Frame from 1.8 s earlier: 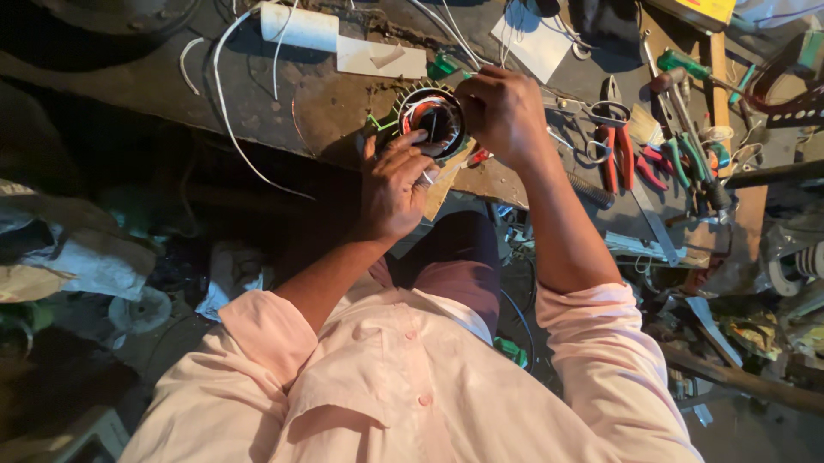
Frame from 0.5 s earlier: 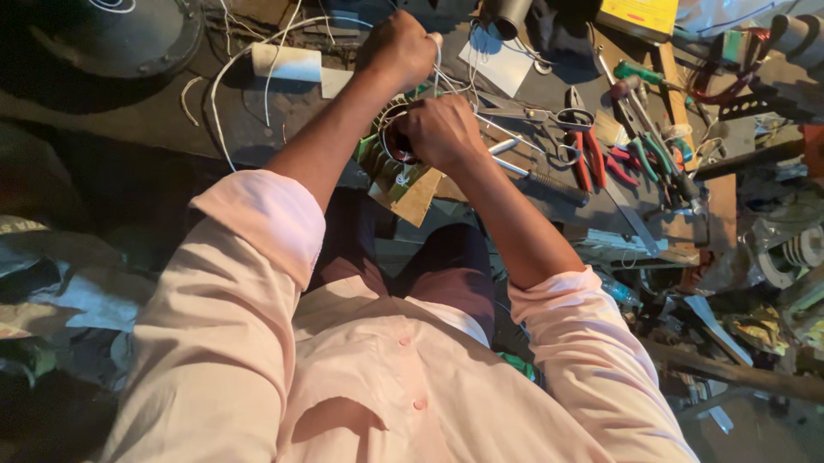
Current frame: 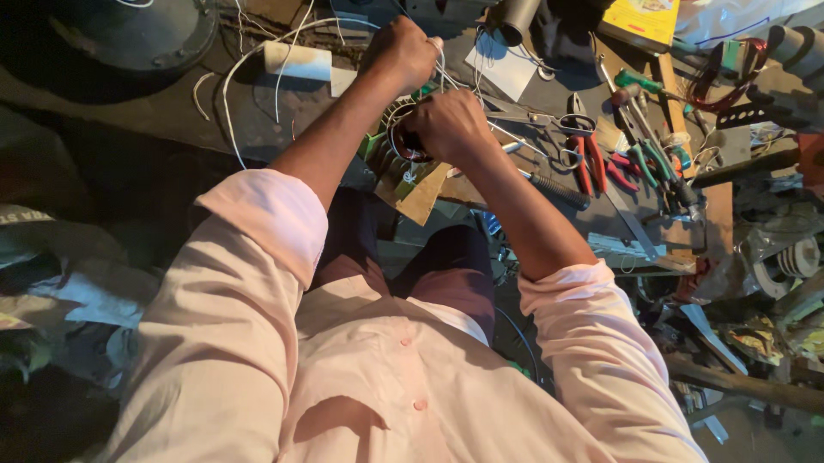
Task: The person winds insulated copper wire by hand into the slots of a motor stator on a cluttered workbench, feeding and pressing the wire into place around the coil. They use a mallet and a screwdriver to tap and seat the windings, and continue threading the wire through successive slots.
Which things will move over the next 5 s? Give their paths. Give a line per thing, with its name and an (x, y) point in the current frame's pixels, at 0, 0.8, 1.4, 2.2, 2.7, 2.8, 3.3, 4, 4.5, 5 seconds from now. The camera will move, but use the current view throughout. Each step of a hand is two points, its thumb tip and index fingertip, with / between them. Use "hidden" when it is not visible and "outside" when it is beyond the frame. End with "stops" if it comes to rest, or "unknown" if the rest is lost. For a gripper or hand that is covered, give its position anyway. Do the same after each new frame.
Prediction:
green finned motor stator with copper windings: (403, 135) (416, 139) (416, 139) (413, 143) (410, 142) (410, 144) (419, 144) (421, 147) (414, 151) (422, 148)
white lacing cord with wire needle: (440, 67) (421, 109) (433, 88) (414, 120) (409, 122) (407, 123) (411, 119) (417, 133) (414, 119) (437, 177)
left hand: (440, 40)/(425, 59) (425, 48)/(429, 63) (446, 51)/(448, 71) (402, 125)/(404, 104) (400, 123)/(401, 93) (400, 126)/(396, 94) (399, 127)/(400, 103) (400, 128)/(406, 125) (405, 127)/(418, 119) (413, 125)/(412, 116)
right hand: (420, 128)/(416, 133) (442, 229)/(440, 222) (422, 116)/(422, 109) (416, 104)/(420, 107) (411, 99)/(420, 92) (414, 99)/(436, 86) (412, 103)/(422, 104) (424, 97)/(429, 95) (410, 150)/(421, 144) (438, 209)/(435, 212)

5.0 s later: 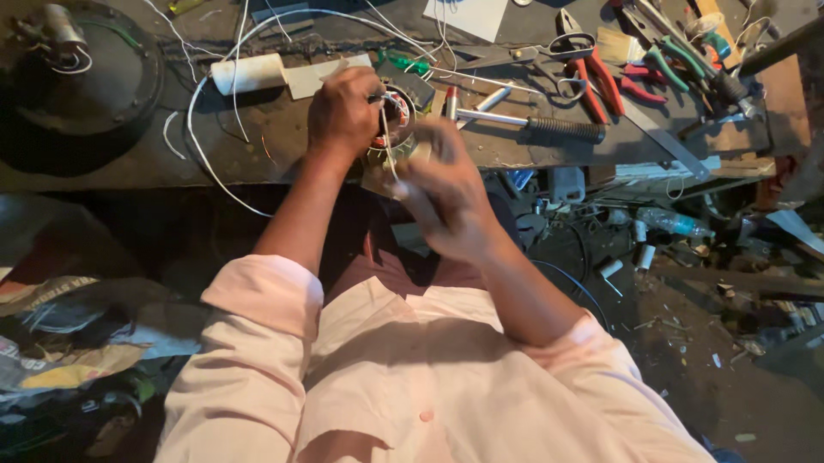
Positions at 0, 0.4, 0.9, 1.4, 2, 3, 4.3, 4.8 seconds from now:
white lacing cord with wire needle: (389, 152) (384, 177) (391, 145) (364, 154) (389, 164) (396, 135) (397, 129) (399, 127)
long green-handled screwdriver: (448, 72) (448, 72) (448, 72) (448, 72) (448, 72) (603, 27) (458, 28) (405, 17)
left hand: (382, 98)/(379, 89) (377, 100)/(378, 73) (382, 98)/(403, 66) (384, 116)/(395, 86) (391, 119)/(396, 125) (396, 125)/(394, 128) stops
right hand: (400, 186)/(398, 190) (350, 239)/(356, 239) (346, 214)/(355, 212) (362, 171)/(369, 170) (391, 241)/(421, 244) (537, 67)/(540, 56) (439, 63)/(436, 64) (415, 71)/(409, 53)

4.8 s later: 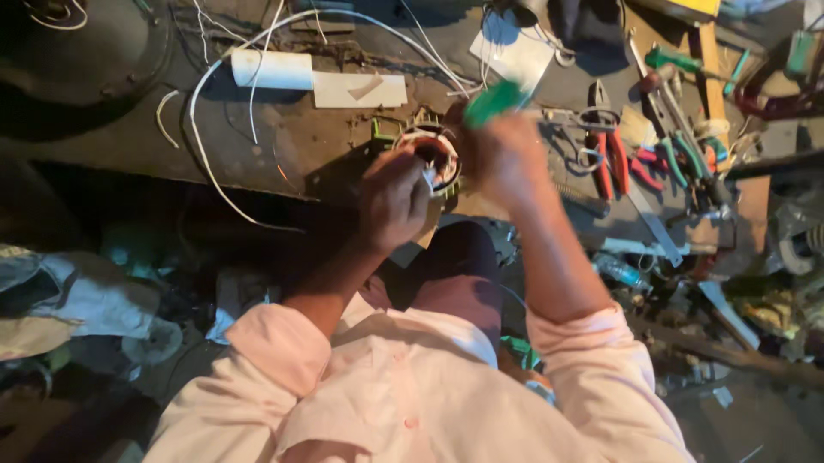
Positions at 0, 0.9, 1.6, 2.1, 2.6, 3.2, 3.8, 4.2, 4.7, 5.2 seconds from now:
green finned motor stator with copper windings: (431, 157) (411, 151) (420, 154) (428, 157) (426, 173) stops
white lacing cord with wire needle: (429, 179) (425, 199) (428, 196) (431, 185) (458, 143) (499, 225) (437, 250) (431, 238) (445, 223) (445, 203)
long green-handled screwdriver: (487, 108) (456, 154) stops
left hand: (423, 177)/(419, 173) (419, 191)/(420, 188) (432, 189)/(427, 188) (428, 176)/(428, 179) unknown
right hand: (462, 132)/(462, 116) (426, 127)/(421, 102) (423, 141)/(422, 115) (438, 131)/(441, 91) (483, 183)/(490, 155) (642, 280)/(643, 256) (476, 214)/(473, 215) (456, 218)/(454, 214) (491, 199)/(482, 195) (485, 158)/(481, 151)

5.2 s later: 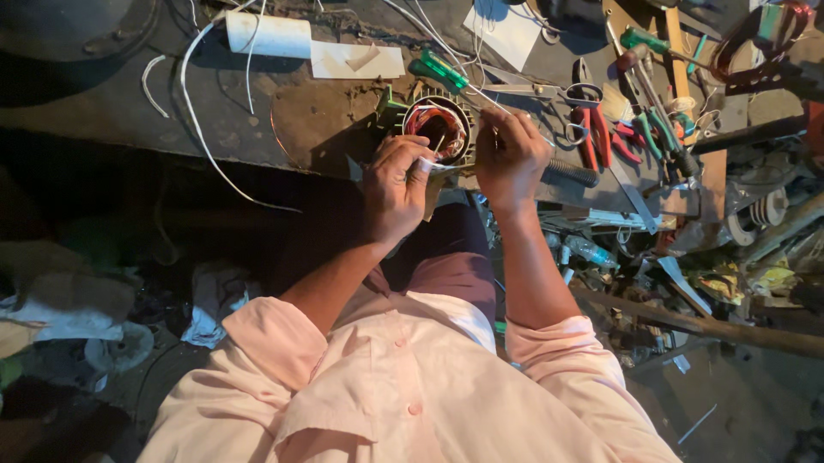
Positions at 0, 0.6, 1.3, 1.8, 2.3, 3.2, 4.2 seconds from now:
white lacing cord with wire needle: (451, 167) (443, 167) (447, 159) (452, 148) (466, 54) (452, 90) (437, 93)
left hand: (429, 156)/(429, 157) (430, 157)/(429, 156) (428, 154)/(427, 155) (430, 141)/(429, 138) (454, 46)/(445, 45) (446, 42)/(434, 50) (428, 103)/(433, 81)
right hand: (487, 122)/(485, 114) (474, 120)/(472, 114) (467, 103)/(463, 97) (465, 100)/(472, 87) (429, 126)/(423, 121) (471, 115)/(468, 105) (440, 82)/(448, 82)

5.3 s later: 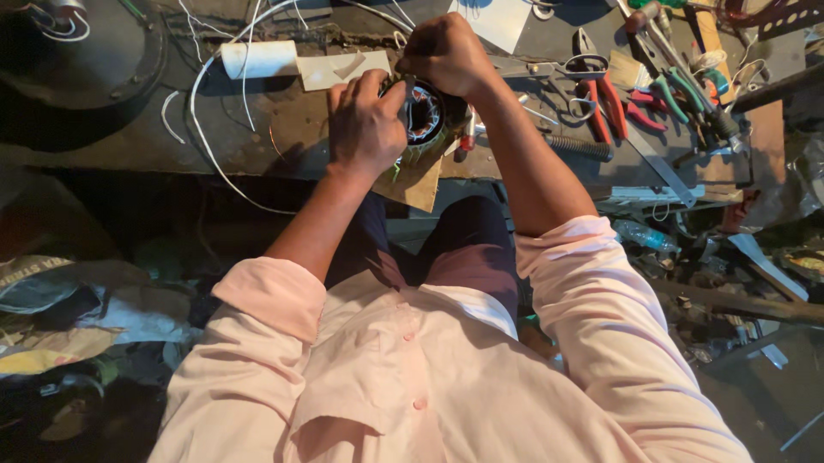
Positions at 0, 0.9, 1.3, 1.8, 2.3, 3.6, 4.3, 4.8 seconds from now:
green finned motor stator with copper windings: (420, 116) (417, 114) (423, 99) (420, 113) (414, 110) (408, 108) stops
white lacing cord with wire needle: (411, 100) (394, 154) (375, 112) (419, 41) (384, 76) (384, 91) (421, 69) (446, 73)
red-tipped mallet with metal shaft: (548, 140) (548, 140) (548, 140) (548, 140) (548, 140) (472, 76) (504, 60) (460, 139)
left hand: (392, 112)/(401, 87) (400, 97)/(411, 81) (407, 95)/(411, 78) (423, 61)/(419, 52) (387, 77)/(388, 77) (391, 99)/(396, 104) (424, 58)/(419, 71) (455, 51)/(456, 61)
right hand: (404, 66)/(411, 62) (394, 203)/(390, 199) (382, 126)/(375, 114) outside (446, 153)/(468, 115) (512, 91)/(474, 58) (532, 107)/(492, 57) (462, 131)/(435, 138)

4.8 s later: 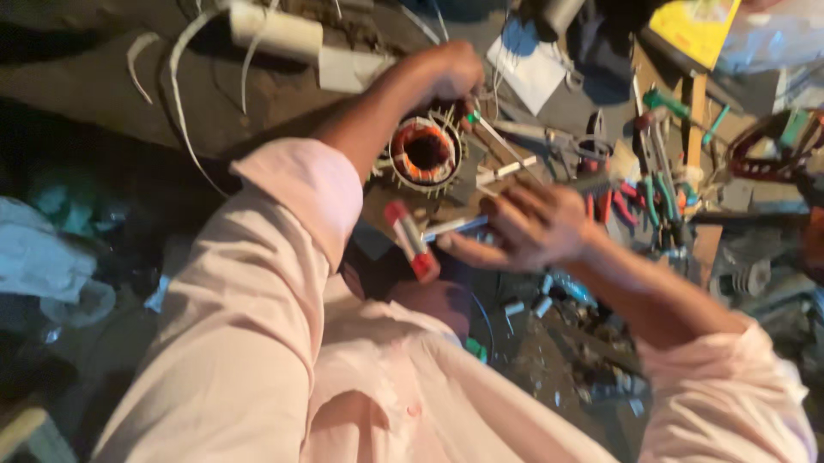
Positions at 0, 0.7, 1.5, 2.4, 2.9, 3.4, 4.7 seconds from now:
green finned motor stator with copper windings: (424, 152) (424, 152) (424, 152) (424, 152) (421, 151) (419, 151) (459, 220)
white lacing cord with wire needle: (461, 107) (457, 109) (452, 113) (424, 164) (427, 158) (420, 157) (440, 146)
red-tipped mallet with metal shaft: (483, 223) (498, 185) (519, 137) (551, 204) (553, 195) stops
left hand: (477, 89)/(474, 98) (487, 88)/(480, 100) (483, 84)/(470, 100) (431, 199)/(433, 196) (427, 192)/(422, 194) (425, 193)/(420, 197) (390, 144)/(408, 127)
right hand: (477, 201)/(453, 206) (510, 201)/(453, 165) (517, 167)/(505, 125) (484, 148)/(484, 134) (433, 126)/(434, 113) (428, 134)/(427, 116) (518, 204)/(504, 199)

